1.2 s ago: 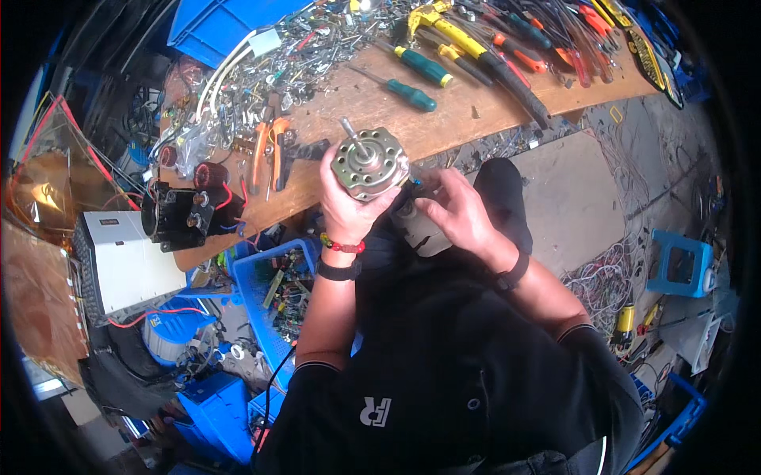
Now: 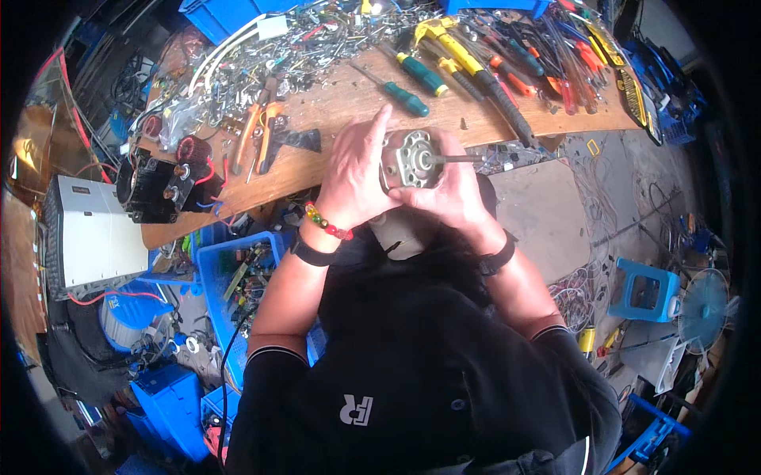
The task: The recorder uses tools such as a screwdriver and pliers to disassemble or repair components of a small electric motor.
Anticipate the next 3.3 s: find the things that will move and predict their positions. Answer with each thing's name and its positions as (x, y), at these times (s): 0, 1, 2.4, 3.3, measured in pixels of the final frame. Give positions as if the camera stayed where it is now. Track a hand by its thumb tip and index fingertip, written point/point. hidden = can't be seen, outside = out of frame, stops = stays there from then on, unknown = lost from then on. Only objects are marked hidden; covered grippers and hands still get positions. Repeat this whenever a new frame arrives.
small metal electric motor with shaft: (407, 162) (400, 145) (422, 218) (413, 226)
left hand: (419, 188)/(391, 107) (389, 157)/(386, 114) (406, 209)/(436, 195) (418, 257)/(405, 182)
right hand: (397, 196)/(420, 136) (385, 179)/(421, 124) (439, 262)/(437, 170) (529, 254)/(469, 170)

